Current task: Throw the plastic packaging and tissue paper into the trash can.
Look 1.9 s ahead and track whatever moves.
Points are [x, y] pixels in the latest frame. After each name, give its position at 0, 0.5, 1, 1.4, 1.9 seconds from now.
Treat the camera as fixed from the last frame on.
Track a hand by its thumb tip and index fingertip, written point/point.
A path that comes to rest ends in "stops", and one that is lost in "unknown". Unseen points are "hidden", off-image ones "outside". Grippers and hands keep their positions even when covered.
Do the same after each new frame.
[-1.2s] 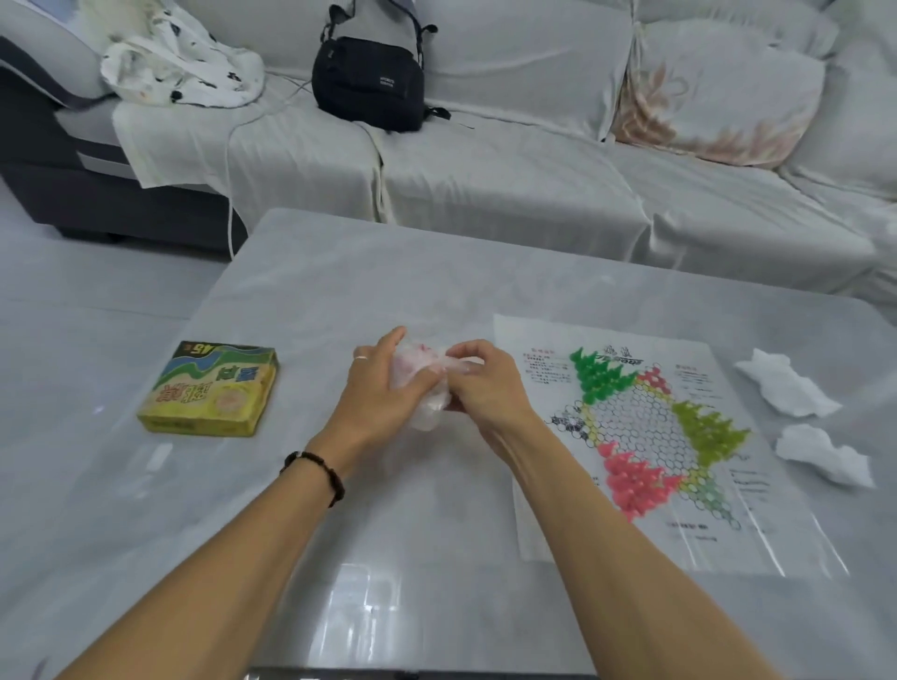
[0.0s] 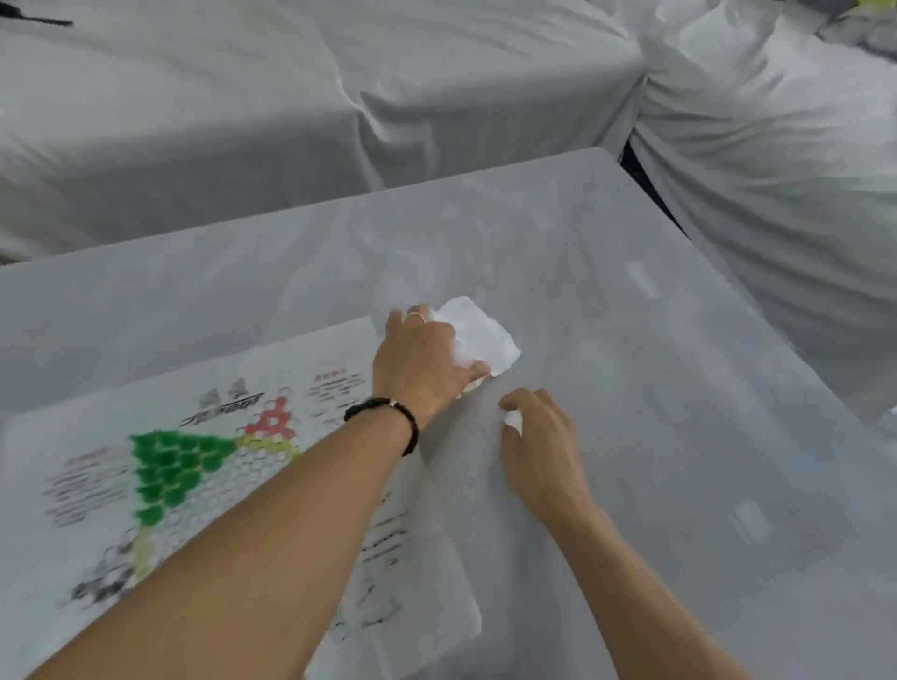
crumpled white tissue: [474, 336] [500, 429] outside outside hidden
crumpled white tissue: [513, 419] [556, 465] outside outside outside
left hand: [485, 364]/[447, 358] [483, 424]/[503, 429] outside outside outside
right hand: [516, 427]/[502, 406] [589, 453]/[569, 412] outside outside outside

